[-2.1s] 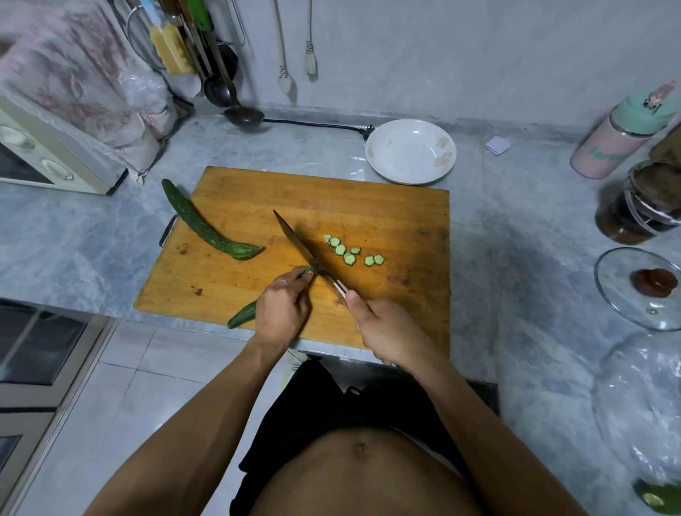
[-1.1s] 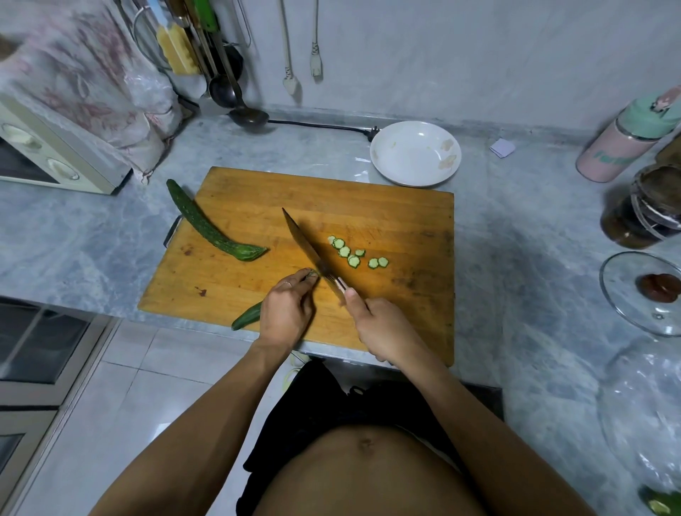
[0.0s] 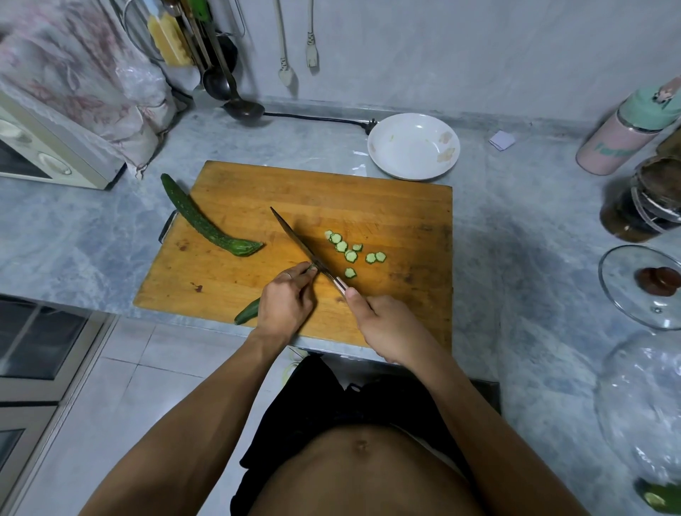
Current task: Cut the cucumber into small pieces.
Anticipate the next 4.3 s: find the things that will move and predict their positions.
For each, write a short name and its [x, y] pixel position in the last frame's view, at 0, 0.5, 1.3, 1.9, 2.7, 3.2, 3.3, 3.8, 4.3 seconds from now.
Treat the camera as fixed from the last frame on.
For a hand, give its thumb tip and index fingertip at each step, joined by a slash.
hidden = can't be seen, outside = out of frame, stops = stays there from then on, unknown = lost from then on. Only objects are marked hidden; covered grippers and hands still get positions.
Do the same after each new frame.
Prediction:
kitchen cleaver: [308, 252] [324, 244] [310, 248] [304, 247] [310, 250] [308, 255] [308, 254] [321, 248] [328, 245]
left hand: [305, 288]/[313, 273] [307, 287]/[316, 270] [305, 281]/[311, 267] [304, 284]/[311, 271] [304, 289]/[313, 275] [301, 286]/[309, 272] [302, 286]/[309, 272] [303, 287]/[313, 270] [297, 251]/[298, 238]
right hand: [348, 284]/[359, 329] [355, 268]/[360, 314] [351, 282]/[359, 327] [340, 278]/[345, 322] [350, 284]/[359, 328] [353, 291]/[357, 334] [351, 289]/[358, 333] [353, 270]/[359, 313] [368, 286]/[393, 305]

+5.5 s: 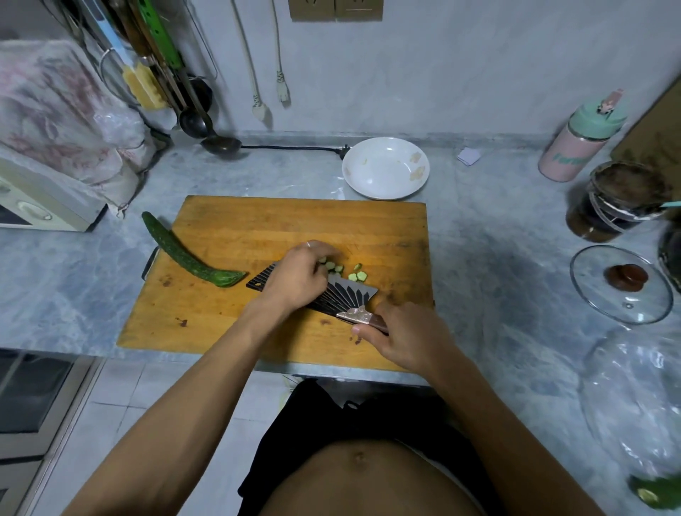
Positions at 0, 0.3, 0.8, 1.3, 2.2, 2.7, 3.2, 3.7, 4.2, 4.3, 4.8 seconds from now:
kitchen cleaver: [332, 296] [317, 267] [297, 275] [330, 258] [300, 271] [293, 268] [316, 265] [299, 267] [294, 268] stops
short cut cucumber: [260, 318] [260, 318] [256, 323] [263, 314] [273, 306] stops
left hand: [317, 269]/[339, 255] [272, 290]/[290, 275] [279, 311]/[280, 295] [284, 305]/[290, 290] [297, 305]/[302, 287] stops
right hand: [352, 324]/[379, 322] [359, 308]/[382, 338] [335, 296]/[341, 331] [360, 274]/[362, 313] [343, 302]/[357, 337] [331, 295]/[349, 332] [347, 288]/[353, 328] [339, 298]/[352, 336] [336, 298]/[346, 338] [334, 295]/[345, 336] [326, 289]/[339, 328]

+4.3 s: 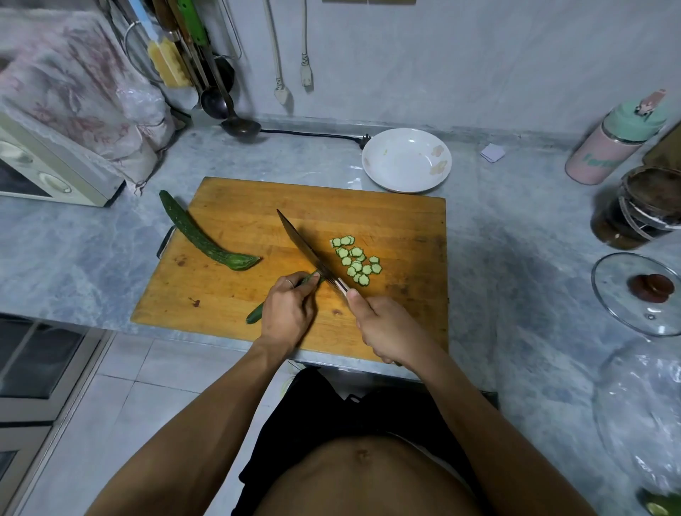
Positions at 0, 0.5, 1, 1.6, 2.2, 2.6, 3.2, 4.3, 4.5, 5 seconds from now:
kitchen cleaver: [311, 253] [308, 251] [319, 257] [310, 260] [323, 259] [333, 253] [313, 260] [333, 253] [327, 256] [308, 261]
right hand: [350, 286]/[359, 328] [341, 279]/[353, 319] [355, 285]/[363, 325] [352, 292]/[362, 336] [353, 277]/[352, 314] [359, 265]/[370, 314] [352, 285]/[368, 333] [363, 275]/[375, 323] [358, 278]/[376, 325] [348, 289]/[371, 333]

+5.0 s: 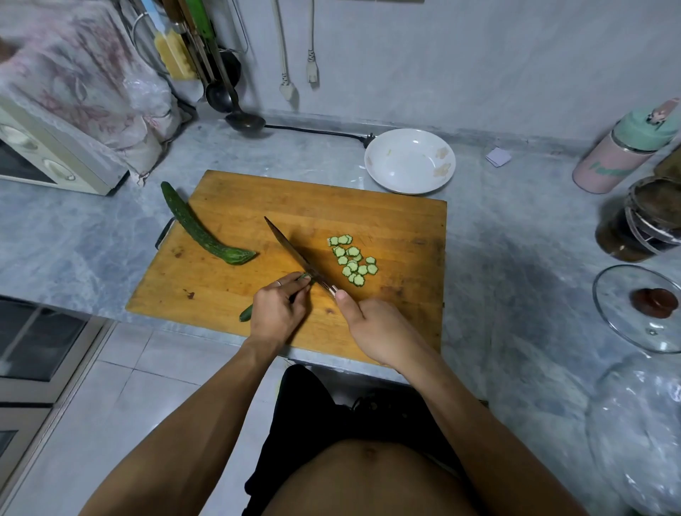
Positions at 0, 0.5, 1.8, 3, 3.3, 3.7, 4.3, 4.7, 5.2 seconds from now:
kitchen cleaver: [300, 259] [292, 257] [346, 285] [291, 271] [291, 270] [291, 268] [320, 251] [292, 267] [290, 266]
left hand: [302, 292]/[307, 282] [303, 297]/[308, 286] [332, 264]/[341, 256] [294, 306]/[299, 284] [294, 304]/[299, 284] [296, 300]/[302, 285] stops
right hand: [339, 288]/[360, 334] [324, 288]/[342, 334] [355, 315]/[387, 315] [338, 301]/[367, 337] [337, 301]/[367, 335] [330, 292]/[347, 333] [352, 277]/[365, 321] [337, 297]/[363, 335] [334, 294]/[359, 334]

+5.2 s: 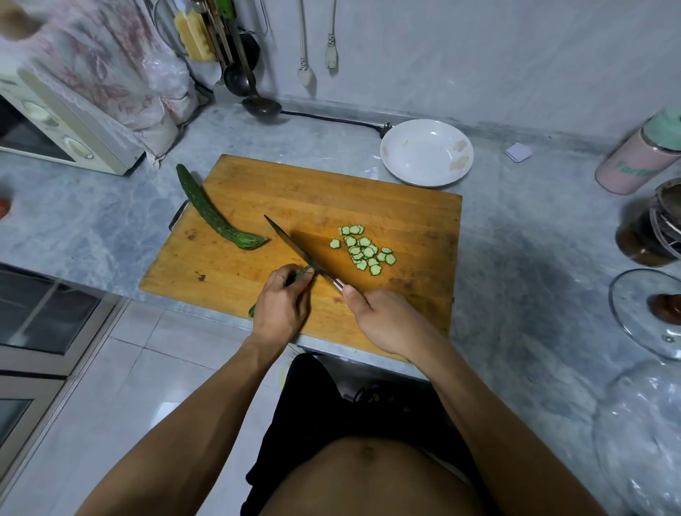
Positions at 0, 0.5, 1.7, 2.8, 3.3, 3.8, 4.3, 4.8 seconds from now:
kitchen cleaver: [301, 252] [312, 247] [299, 250] [306, 250] [298, 243] [332, 242] [316, 246] [310, 242]
short cut cucumber: [282, 288] [282, 289] [286, 285] [287, 283] [286, 284] [290, 284] [294, 280] [294, 279]
right hand: [344, 282]/[367, 323] [347, 276]/[358, 320] [334, 282]/[354, 322] [348, 285]/[371, 328] [333, 275]/[348, 317] [362, 265]/[372, 311] [357, 279]/[368, 326] [347, 270]/[363, 316]

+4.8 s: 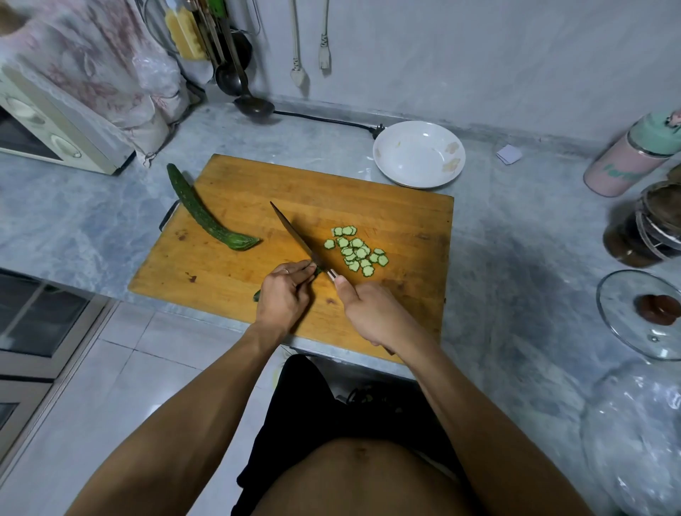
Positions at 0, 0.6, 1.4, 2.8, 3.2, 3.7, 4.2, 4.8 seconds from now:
kitchen cleaver: [302, 243] [331, 241] [306, 246] [308, 248] [301, 247] [314, 245] [305, 249] [300, 248]
right hand: [339, 272]/[355, 317] [359, 265]/[366, 310] [344, 278]/[360, 324] [349, 279]/[355, 324] [340, 277]/[356, 323] [343, 265]/[348, 309] [347, 280]/[357, 328] [336, 279]/[345, 325]

